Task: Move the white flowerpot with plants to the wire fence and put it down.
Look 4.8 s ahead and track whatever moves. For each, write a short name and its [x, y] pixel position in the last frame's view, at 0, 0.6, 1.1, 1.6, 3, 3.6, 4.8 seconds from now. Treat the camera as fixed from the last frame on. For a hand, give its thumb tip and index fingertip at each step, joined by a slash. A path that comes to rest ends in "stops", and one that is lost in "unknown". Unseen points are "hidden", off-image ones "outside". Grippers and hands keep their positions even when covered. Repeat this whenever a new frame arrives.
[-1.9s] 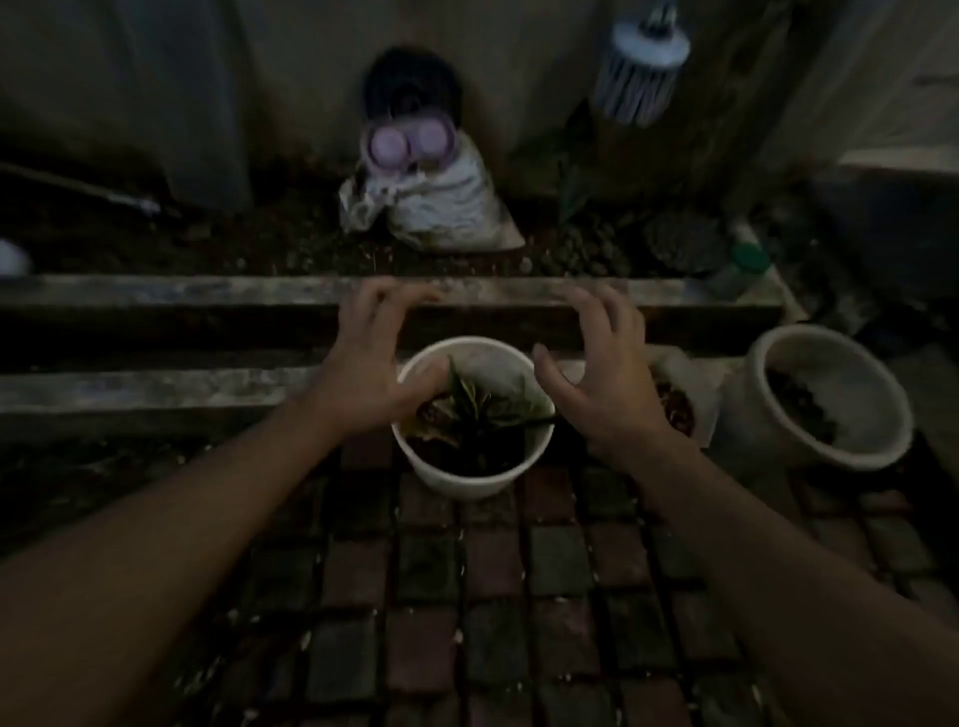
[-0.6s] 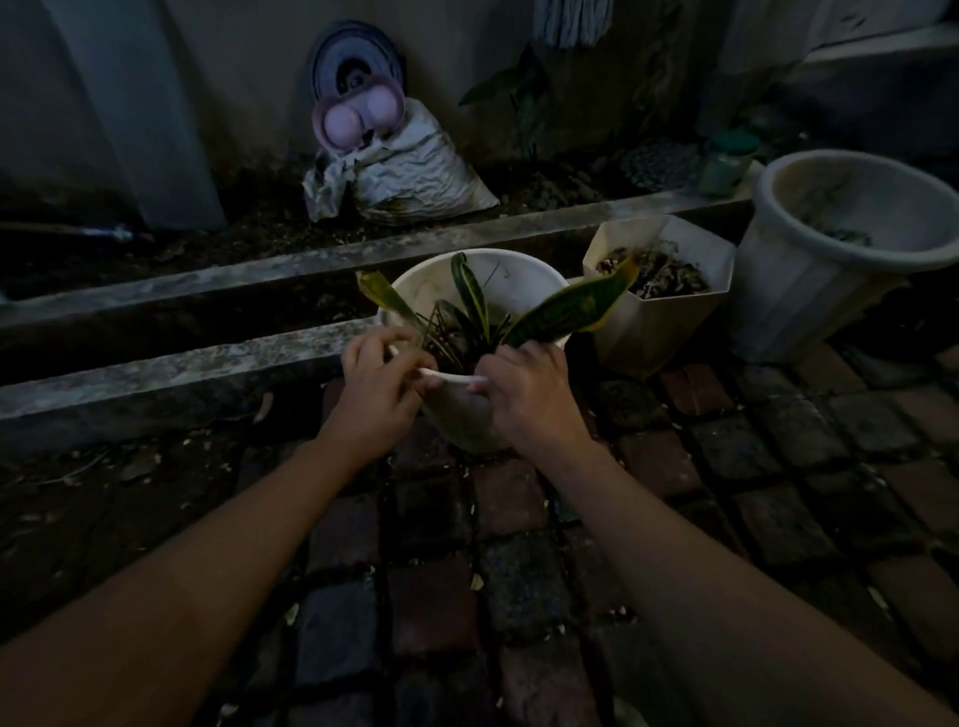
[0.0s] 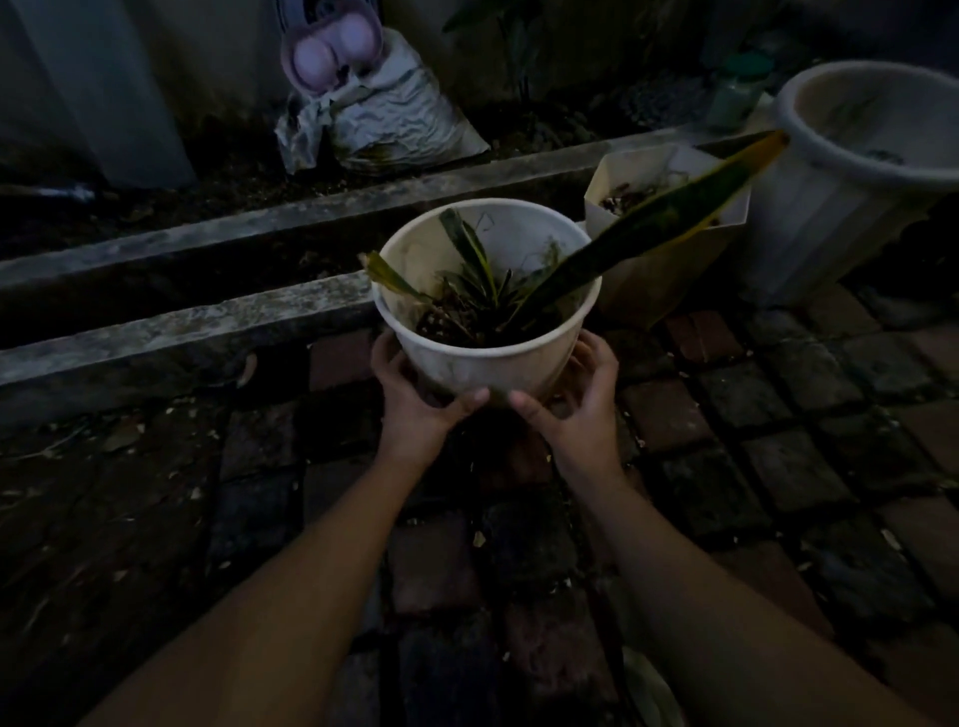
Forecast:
round white flowerpot with snake plant: [485, 304] [487, 308] [482, 303] [483, 163] hidden hidden hidden
left hand: [484, 390]/[397, 327] [511, 409]/[397, 331] [509, 412]/[409, 328] [494, 314]/[399, 223] unknown
right hand: [508, 396]/[574, 337] [507, 403]/[570, 331] [514, 398]/[564, 311] [531, 263]/[597, 190] unknown

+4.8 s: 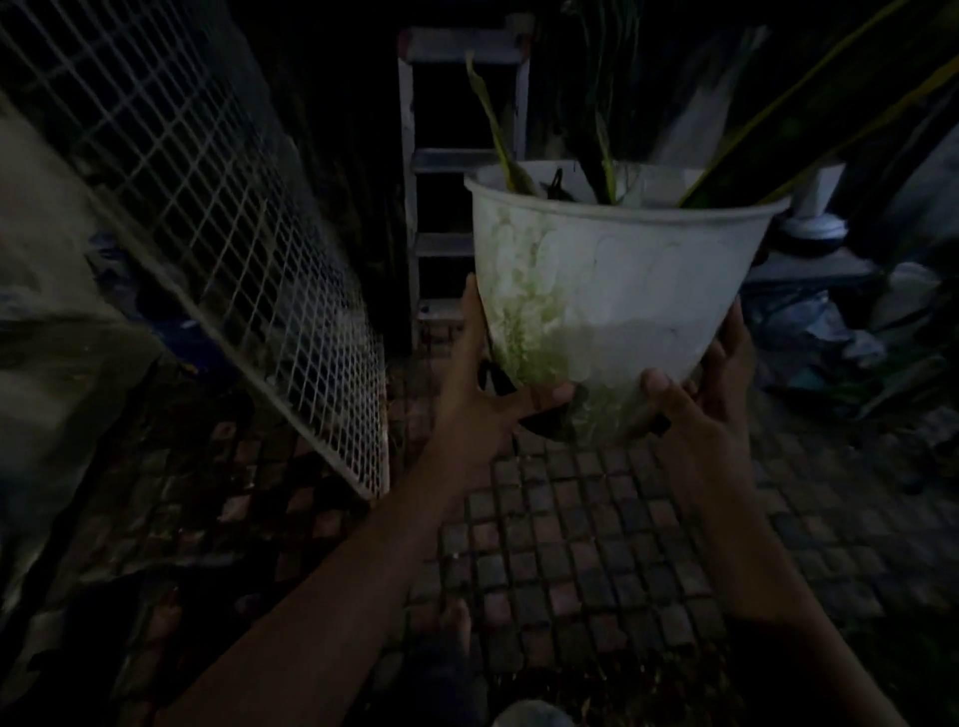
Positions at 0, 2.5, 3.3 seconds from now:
round white flowerpot with snake plant: [611, 292] [420, 354] [427, 369]
left hand: [550, 395]/[470, 290] [432, 371]/[402, 374] [445, 380]/[410, 394]
right hand: [644, 365]/[718, 297] [434, 359]/[428, 345] [434, 359]/[428, 356]

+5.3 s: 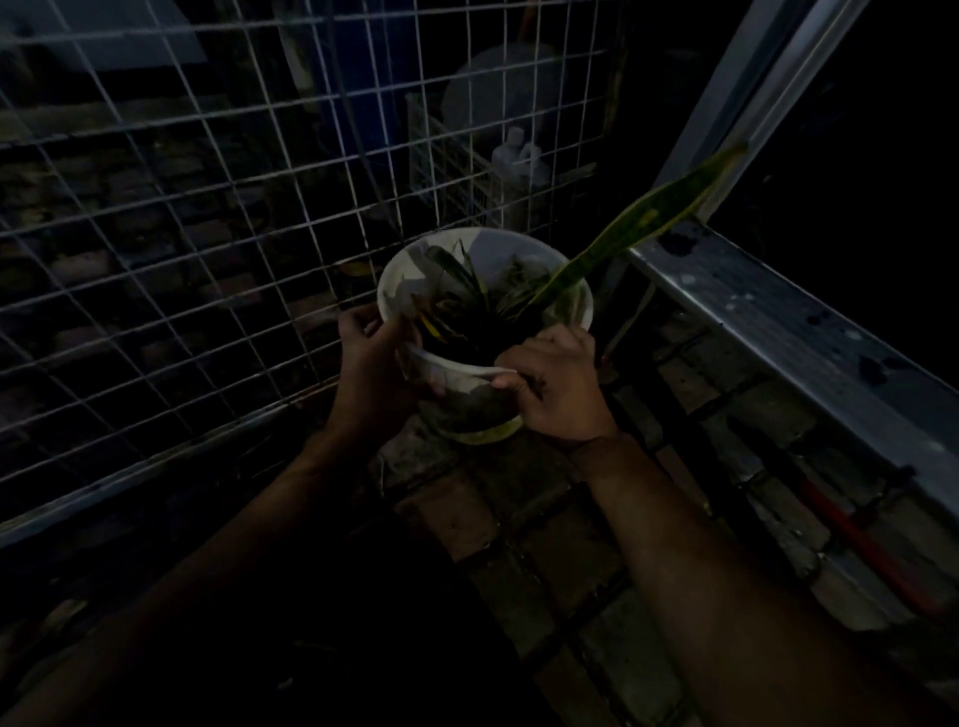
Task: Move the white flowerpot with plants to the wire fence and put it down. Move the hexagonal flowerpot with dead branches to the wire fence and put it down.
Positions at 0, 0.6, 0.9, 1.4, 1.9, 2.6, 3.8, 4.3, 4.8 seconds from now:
round white flowerpot with snake plant: [482, 330] [482, 313] [483, 310] [475, 287] [475, 287] hidden hidden hidden hidden
left hand: [456, 381]/[415, 342] [454, 378]/[427, 319] [456, 360]/[453, 339] [453, 374]/[453, 333] unknown
right hand: [491, 359]/[497, 365] [495, 349]/[497, 344] [489, 337]/[538, 310] [509, 338]/[515, 332] unknown

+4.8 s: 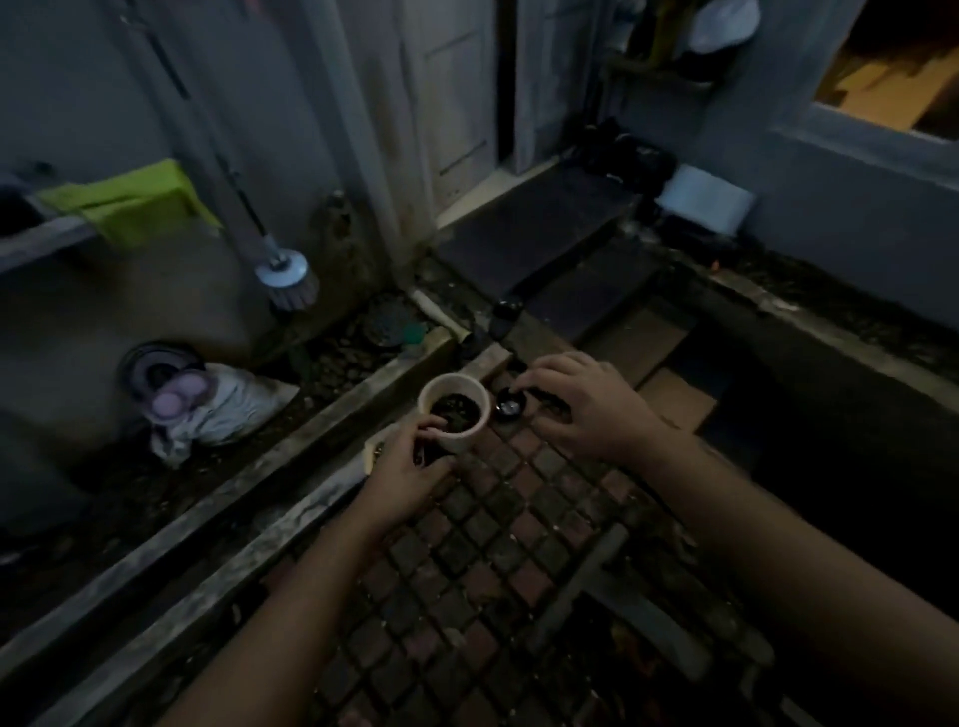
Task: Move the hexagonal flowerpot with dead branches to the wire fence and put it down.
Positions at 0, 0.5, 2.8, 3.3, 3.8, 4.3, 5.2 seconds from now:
hexagonal flowerpot with dead branches: [376, 453] [376, 453] [394, 462] [393, 460] [395, 467] [371, 413] [559, 131]
left hand: [456, 458]/[451, 424] [396, 492]/[382, 465] [417, 500]/[381, 496] [415, 499]/[379, 496] [413, 502]/[381, 495] [384, 460]/[351, 450] [514, 206]/[462, 153]
right hand: [531, 417]/[512, 387] [412, 462]/[414, 440] [418, 501]/[425, 472] [414, 500]/[424, 471] [415, 501]/[424, 477] [391, 454]/[403, 422] [558, 215]/[656, 117]

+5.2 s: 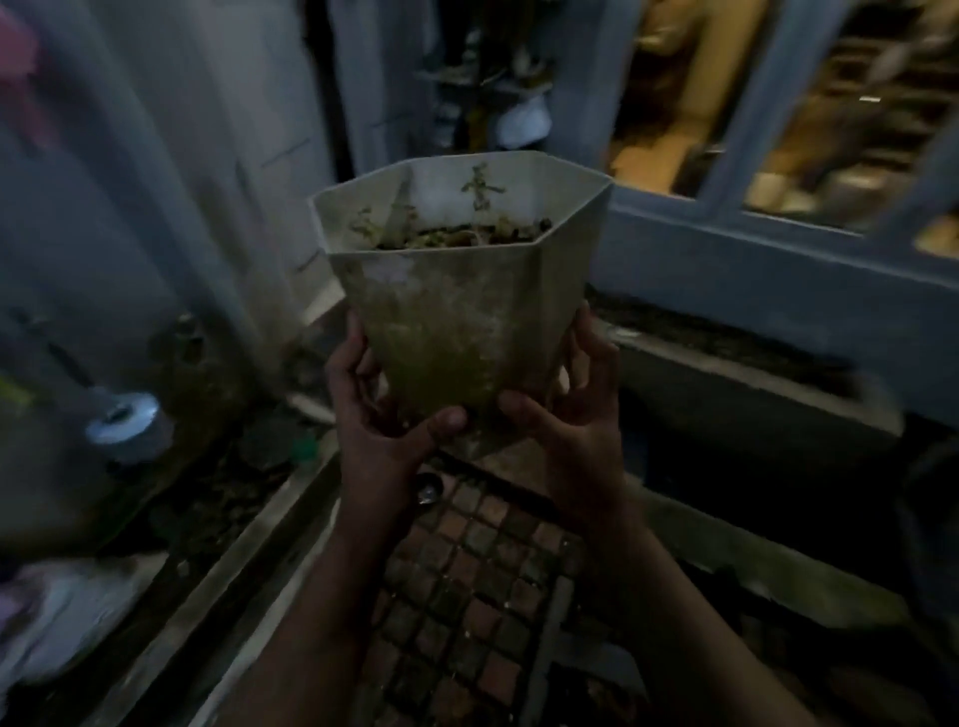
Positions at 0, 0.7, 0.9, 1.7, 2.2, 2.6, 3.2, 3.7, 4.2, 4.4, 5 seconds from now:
hexagonal flowerpot with dead branches: [463, 297] hidden hidden hidden hidden hidden hidden hidden hidden hidden outside

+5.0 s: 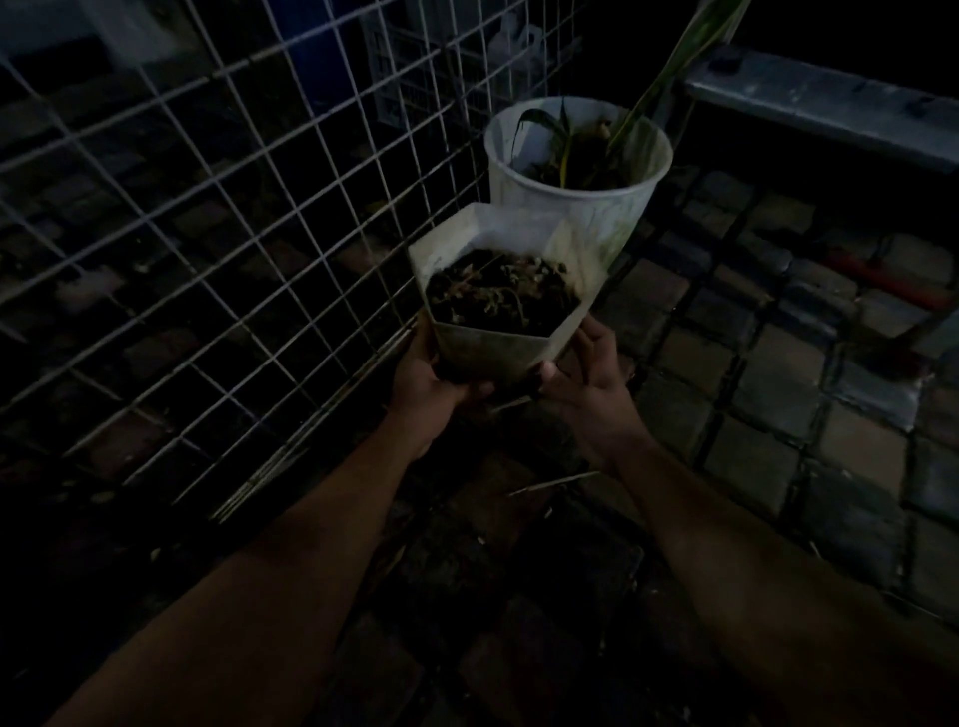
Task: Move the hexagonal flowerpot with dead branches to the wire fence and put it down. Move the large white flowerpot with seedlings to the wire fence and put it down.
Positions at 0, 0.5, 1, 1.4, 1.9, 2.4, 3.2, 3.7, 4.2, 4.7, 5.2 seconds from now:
hexagonal flowerpot with dead branches: [505, 297] [500, 302] [477, 289] [459, 286] [451, 279] [457, 277] [455, 282] [452, 282] [441, 276] [441, 276] hidden
left hand: [480, 380]/[452, 332] [457, 303]/[427, 233] [414, 295]/[443, 236] [388, 277]/[423, 236] [447, 313]/[449, 272] [444, 314]/[427, 315] [396, 326]/[404, 317] [431, 317]/[416, 286] [414, 319]/[405, 308] unknown
right hand: [539, 362]/[565, 318] [536, 313]/[580, 269] [516, 295]/[559, 252] [503, 282]/[550, 245] [473, 308]/[476, 296] [499, 297]/[485, 306] [501, 333]/[483, 318] [501, 326]/[486, 309] [486, 295]/[478, 295] unknown

